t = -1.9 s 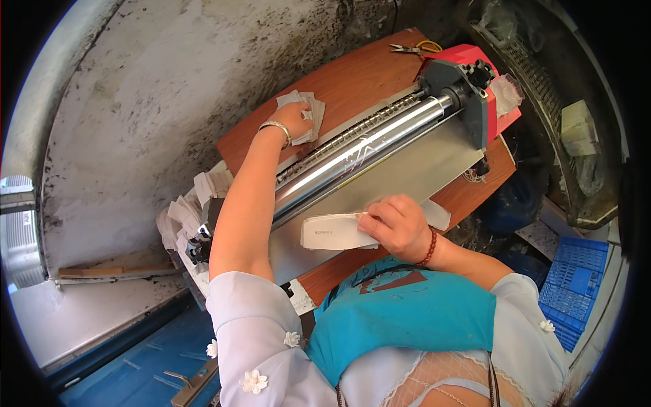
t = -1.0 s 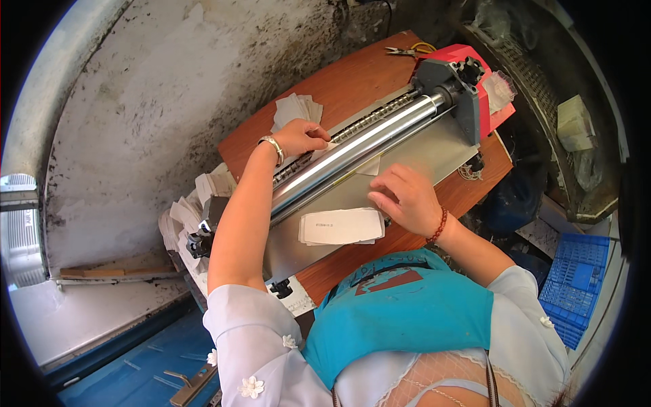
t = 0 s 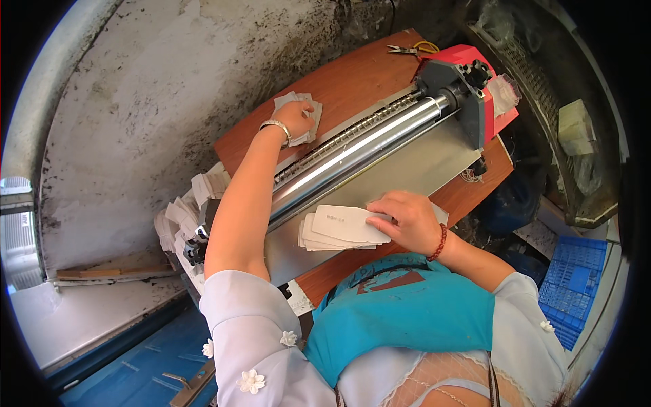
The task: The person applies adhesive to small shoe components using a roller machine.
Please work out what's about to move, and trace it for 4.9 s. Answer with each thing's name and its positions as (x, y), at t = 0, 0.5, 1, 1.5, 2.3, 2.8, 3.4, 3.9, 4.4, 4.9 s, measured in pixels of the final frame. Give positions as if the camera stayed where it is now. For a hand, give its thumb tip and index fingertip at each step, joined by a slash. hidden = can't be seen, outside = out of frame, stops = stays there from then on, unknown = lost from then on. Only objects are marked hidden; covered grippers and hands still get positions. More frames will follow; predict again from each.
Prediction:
white fabric shoe piece: (351, 224) (370, 216) (379, 198) (389, 200) (338, 108) (289, 107) (292, 107) (292, 107) hidden hidden
white fabric shoe piece: hidden hidden hidden (371, 208) (381, 201) (383, 201) (389, 161) (273, 86) (287, 106) (301, 121)
left hand: (307, 122)/(308, 110) (311, 126)/(313, 116) (316, 127)/(319, 117) (324, 128)/(328, 120) (313, 102)/(313, 101) (297, 139)/(298, 136) (342, 123)/(339, 130) (269, 93)/(264, 88) (292, 127)/(295, 111) (291, 109)/(300, 97)
right hand: (373, 222)/(374, 210) (394, 208)/(393, 207) (405, 194)/(403, 188) (411, 193)/(413, 191) (400, 226)/(397, 199) (409, 215)/(402, 204) (399, 189)/(395, 176) (403, 198)/(396, 190) stops

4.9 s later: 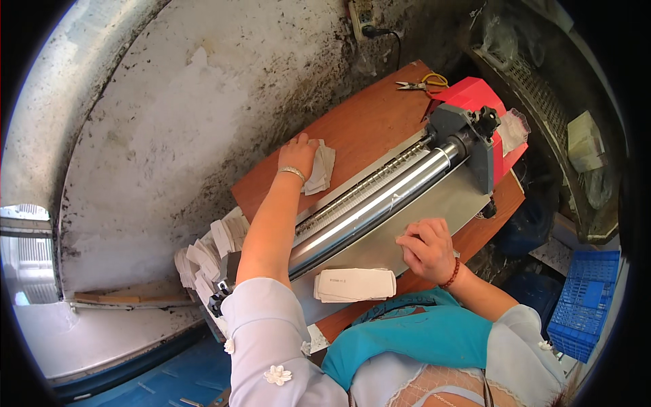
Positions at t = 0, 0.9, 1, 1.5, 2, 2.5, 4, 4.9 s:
white fabric shoe piece: (316, 166) (303, 157) (303, 158) (302, 159) (301, 158) (303, 157) (307, 167) hidden
white fabric shoe piece: (355, 283) (355, 283) (355, 283) (355, 283) (355, 283) (355, 283) (392, 242) (298, 141)
left hand: (306, 154)/(314, 142) (316, 197)/(318, 182) (318, 196)/(320, 181) (313, 196)/(318, 179) (314, 196)/(319, 179) (313, 190)/(316, 169) (338, 191)/(340, 189) (291, 144)/(290, 140)
right hand: (412, 244)/(404, 240) (308, 160)/(326, 157) (312, 160)/(326, 154) (312, 165)/(316, 161) (312, 166)/(309, 157) (327, 154)/(321, 148) (408, 229)/(408, 229) (414, 263)/(404, 258)

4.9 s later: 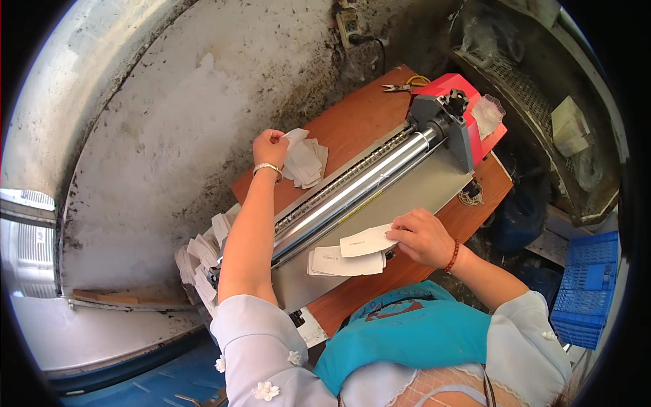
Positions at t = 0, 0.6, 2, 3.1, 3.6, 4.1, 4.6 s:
white fabric shoe piece: (369, 241) (368, 226) (299, 153) (300, 152) (300, 152) hidden hidden
white fabric shoe piece: (344, 263) (344, 263) (346, 261) (345, 259) (375, 223) (334, 169) (296, 142)
left hand: (287, 141)/(286, 137) (315, 176)/(314, 177) (301, 168)/(301, 164) (314, 175)/(317, 168) (329, 182)/(331, 177) (312, 162)/(312, 157) (287, 154)/(286, 149)
right hand: (404, 243)/(393, 236) (399, 231)/(389, 222) (372, 262)/(367, 247) (367, 275)/(364, 256) (398, 233)/(395, 229) (369, 258)/(368, 242) (367, 256)/(364, 249)

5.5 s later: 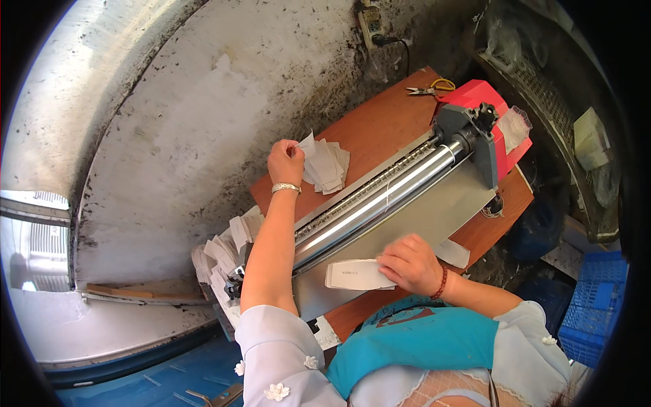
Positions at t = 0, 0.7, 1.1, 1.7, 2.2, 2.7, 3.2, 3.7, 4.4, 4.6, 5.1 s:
white fabric shoe piece: (307, 146) (349, 162) (362, 197) (335, 210) (315, 151) (325, 156) (328, 162) (328, 162) (328, 162) hidden hidden
white fabric shoe piece: (360, 274) (360, 274) (360, 274) (360, 274) (360, 274) (360, 274) (358, 271) (358, 273) (398, 225) (357, 182) (320, 155)
left hand: (296, 148)/(295, 144) (318, 173)/(314, 167) (328, 208)/(321, 211) (322, 201)/(318, 200) (316, 169)/(316, 163) (320, 168)/(324, 153) (311, 160)/(314, 150) (327, 172)/(326, 160) (357, 187)/(357, 187) (344, 181)/(345, 169) (324, 170)/(322, 165)
right hand: (385, 267)/(383, 261) (395, 261)/(391, 254) (383, 222)/(377, 207) (373, 205)/(369, 194) (417, 242)/(414, 236) (416, 259)/(411, 253) (384, 277)/(380, 257) (384, 271)/(379, 260) (412, 219)/(416, 215) (387, 265)/(388, 255) (384, 270)/(385, 265)

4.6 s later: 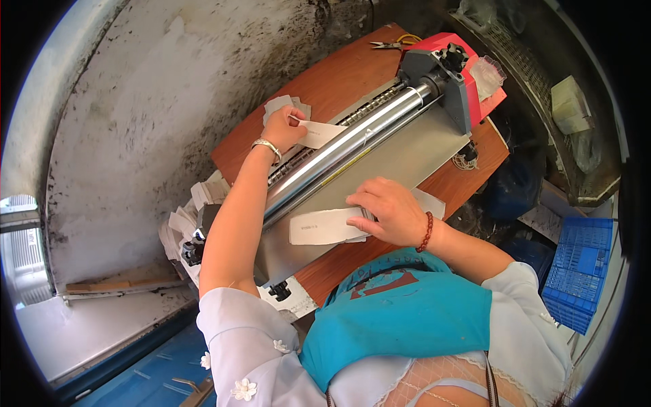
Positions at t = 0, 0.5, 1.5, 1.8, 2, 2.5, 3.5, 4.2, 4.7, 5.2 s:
white fabric shoe piece: (319, 133) (280, 110) hidden hidden hidden hidden hidden hidden hidden hidden
white fabric shoe piece: (327, 226) (325, 229) (284, 110) (312, 105) (319, 105) (277, 92) (282, 122) hidden hidden hidden
white fabric shoe piece: hidden hidden hidden hidden hidden (371, 167) (293, 96) (284, 107) stops
white fabric shoe piece: hidden hidden (328, 229) (328, 229) (328, 229) (328, 229) (325, 227) (324, 227) (370, 192) (323, 136)
left hand: (306, 134)/(307, 122) (285, 126)/(283, 121) (281, 103)/(280, 103) (300, 91)/(297, 93) (309, 87)/(306, 85) (264, 85)/(263, 84) (273, 99)/(270, 93) (295, 125)/(295, 117) (309, 129)/(311, 128) (310, 131)/(309, 128)
right hand: (357, 216)/(357, 205) (354, 222)/(354, 216) (353, 223)/(351, 210) (331, 117)/(334, 98) (330, 103)/(329, 92) (375, 154)/(367, 154) (358, 225)/(357, 208) (360, 228)/(358, 213) (398, 186)/(399, 184) (358, 224)/(352, 207)

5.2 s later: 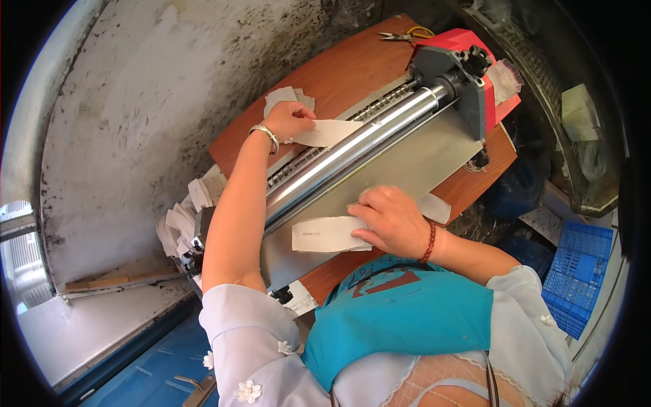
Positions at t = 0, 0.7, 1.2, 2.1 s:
white fabric shoe piece: (328, 132) (284, 102) (285, 101) hidden
white fabric shoe piece: (329, 234) (378, 207) (372, 191) (333, 119)
white fabric shoe piece: hidden (336, 233) (336, 233) (372, 189)
left hand: (313, 126)/(313, 124) (291, 127)/(290, 124) (328, 133)/(325, 137) (312, 111)/(308, 110)
right hand: (363, 230)/(358, 213) (404, 202)/(402, 199) (399, 187)/(403, 183) (396, 214)/(399, 193)

